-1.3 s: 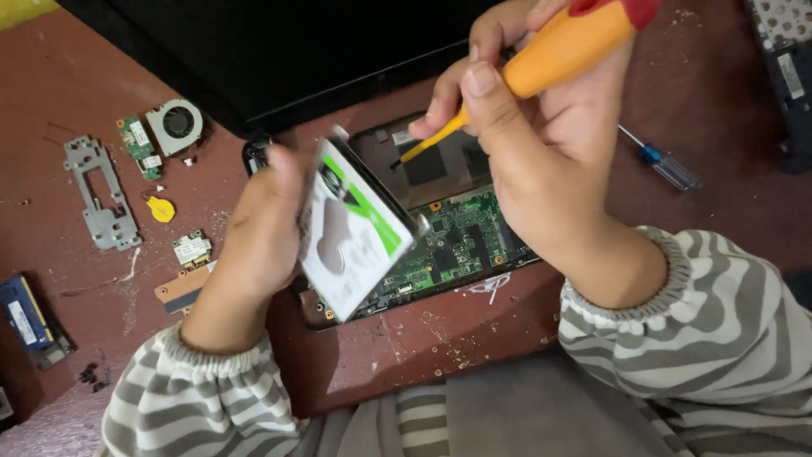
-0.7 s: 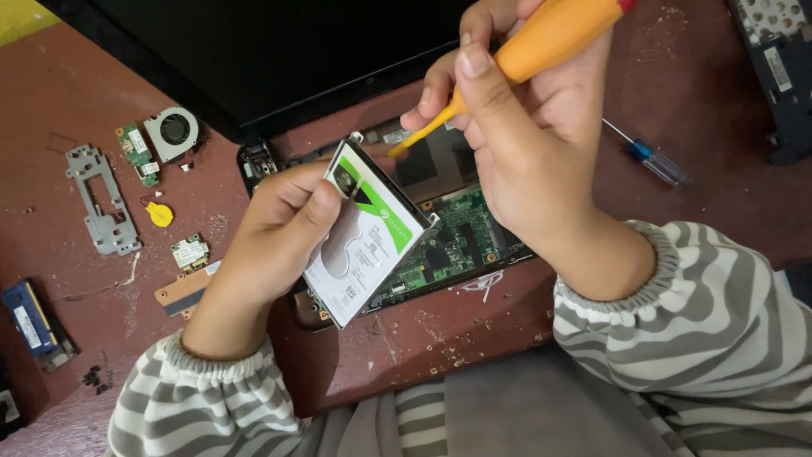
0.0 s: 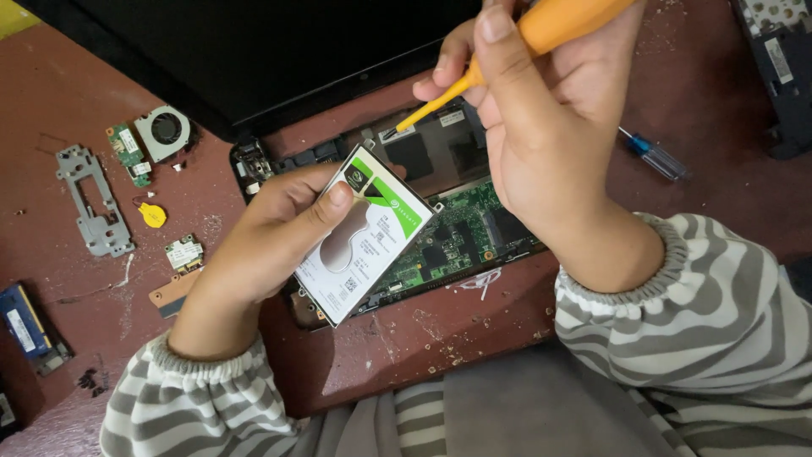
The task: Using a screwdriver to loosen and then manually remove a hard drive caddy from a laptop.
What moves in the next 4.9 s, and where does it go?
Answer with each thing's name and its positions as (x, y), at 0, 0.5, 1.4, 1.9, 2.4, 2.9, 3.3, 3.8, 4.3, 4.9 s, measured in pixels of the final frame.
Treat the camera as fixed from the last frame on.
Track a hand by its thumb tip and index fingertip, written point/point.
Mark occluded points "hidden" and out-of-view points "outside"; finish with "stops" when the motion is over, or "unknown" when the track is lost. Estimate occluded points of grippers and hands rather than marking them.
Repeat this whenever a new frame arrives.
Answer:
hard drive in metal caddy: (360, 235) (322, 180) (294, 261) (227, 196) (230, 207) (242, 191) (265, 215) (270, 215) (230, 234) (240, 176)
orange-yellow screwdriver: (523, 38) (575, 23) (518, 155) (506, 134) (492, 166) (491, 151) (488, 139) (508, 131) (513, 128) (481, 147)
left hand: (349, 190)/(360, 224) (333, 217)/(289, 136) (303, 244)/(298, 222) (157, 176)/(202, 153) (164, 171)/(219, 145) (215, 235)/(247, 117) (280, 269)/(232, 106) (294, 241)/(215, 118) (184, 242)/(208, 126) (271, 219)/(241, 140)
right hand: (489, 18)/outside (529, 12)/outside (578, 172)/(486, 133) (567, 135)/(495, 105) (551, 181)/(464, 157) (529, 157)/(480, 124) (510, 149)/(487, 117) (527, 127)/(496, 107) (540, 127)/(508, 118) (500, 156)/(456, 148)

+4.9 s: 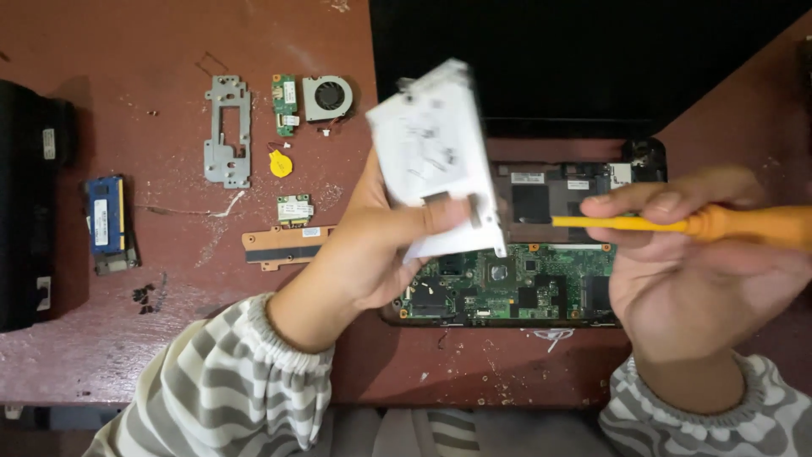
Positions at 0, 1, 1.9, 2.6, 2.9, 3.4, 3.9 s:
hard drive in metal caddy: (438, 165) (432, 162) (433, 159) (416, 142) stops
orange-yellow screwdriver: (710, 225) (694, 203) (693, 181) (676, 170) (668, 148) (665, 161) (663, 165)
left hand: (463, 214)/(441, 134) (481, 233)/(406, 135) (485, 229)/(401, 124) (473, 206)/(381, 110) stops
right hand: (747, 239)/(663, 216) (691, 205)/(706, 169) (729, 171)/(710, 177) (686, 169)/(707, 152) (668, 164)/(694, 108) (670, 162)/(688, 96) (679, 153)/(693, 143)

